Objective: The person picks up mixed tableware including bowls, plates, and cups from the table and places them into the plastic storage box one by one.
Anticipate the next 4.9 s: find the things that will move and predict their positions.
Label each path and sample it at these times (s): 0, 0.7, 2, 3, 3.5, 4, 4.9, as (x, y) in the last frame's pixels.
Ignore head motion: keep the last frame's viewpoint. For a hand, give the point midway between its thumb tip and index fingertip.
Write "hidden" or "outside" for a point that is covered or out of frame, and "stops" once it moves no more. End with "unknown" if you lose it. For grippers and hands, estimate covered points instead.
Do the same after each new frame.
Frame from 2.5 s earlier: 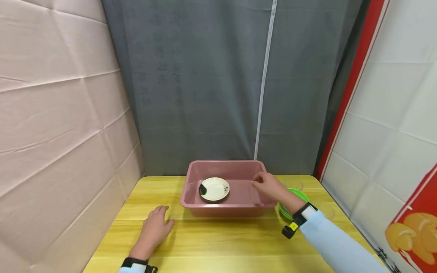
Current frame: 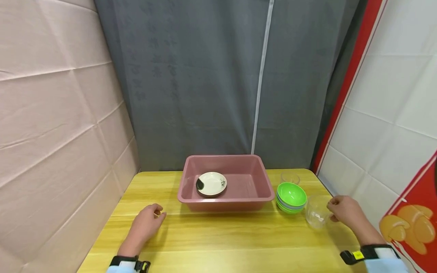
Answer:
clear drinking glass: (318, 212) (283, 214) (240, 225) (236, 219) (234, 217) (235, 195) (236, 170)
left hand: (162, 214) (172, 214) (228, 216) (223, 213) (222, 208) (223, 186) (228, 165)
right hand: (331, 208) (292, 207) (247, 218) (242, 213) (251, 212) (255, 229) (256, 236)

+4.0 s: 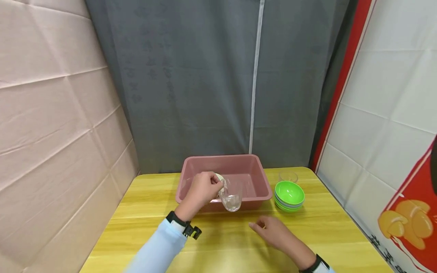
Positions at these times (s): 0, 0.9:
clear drinking glass: (231, 196) (233, 170)
left hand: (219, 186) (226, 165)

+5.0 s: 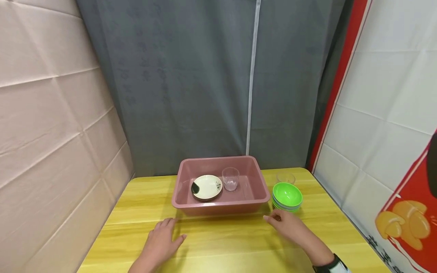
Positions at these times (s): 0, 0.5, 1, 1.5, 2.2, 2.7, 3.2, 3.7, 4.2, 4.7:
clear faceted drinking glass: (285, 178) (285, 178) (285, 178) (286, 178) (294, 180) (310, 186) (320, 194) (306, 202) (280, 210) (258, 218)
left hand: (180, 229) (178, 229) (178, 230) (177, 231) (175, 232) (172, 232) (169, 233) (168, 231) (173, 229) (188, 224)
right hand: (267, 220) (290, 181) (297, 180) (296, 180) (305, 182) (324, 184) (336, 190) (321, 195) (293, 202) (267, 210)

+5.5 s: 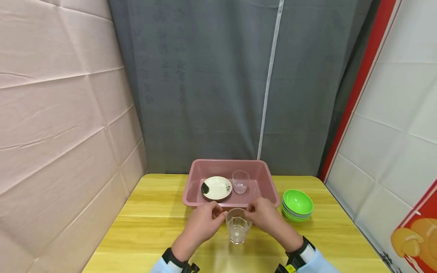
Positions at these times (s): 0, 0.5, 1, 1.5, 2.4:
clear faceted drinking glass: (238, 226) (237, 229) (235, 230) (232, 216) hidden
left hand: (224, 217) (225, 225) (221, 226) (219, 209) unknown

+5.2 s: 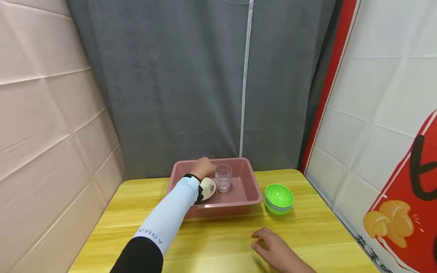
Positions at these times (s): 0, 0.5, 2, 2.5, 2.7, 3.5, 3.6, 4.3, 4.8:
left hand: (213, 172) (200, 182) (172, 232) (170, 232) (169, 233) (169, 238) (169, 238) (170, 239) (173, 232)
right hand: (251, 246) (252, 240) (258, 224) (278, 197) (285, 191) (289, 191) (289, 191) (294, 188) (286, 194)

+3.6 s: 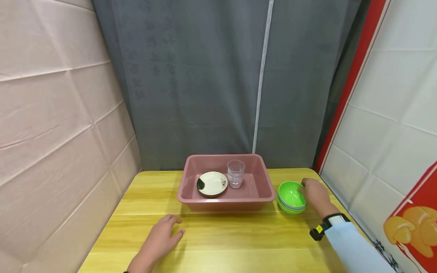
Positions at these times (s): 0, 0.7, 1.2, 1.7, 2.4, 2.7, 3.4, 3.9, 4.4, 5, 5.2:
green plastic bowl: (292, 194) (296, 193) (289, 197) (263, 208) (237, 213) (234, 212) (230, 212) (220, 198) (215, 170) (211, 169) (211, 171)
left hand: (182, 229) (183, 231) (186, 225) (201, 218) (219, 209) (221, 208) (215, 210) (206, 194) (202, 169) (198, 169) (198, 170)
right hand: (303, 190) (309, 188) (301, 194) (273, 202) (248, 207) (245, 208) (242, 208) (245, 220) (247, 233) (249, 237) (250, 238)

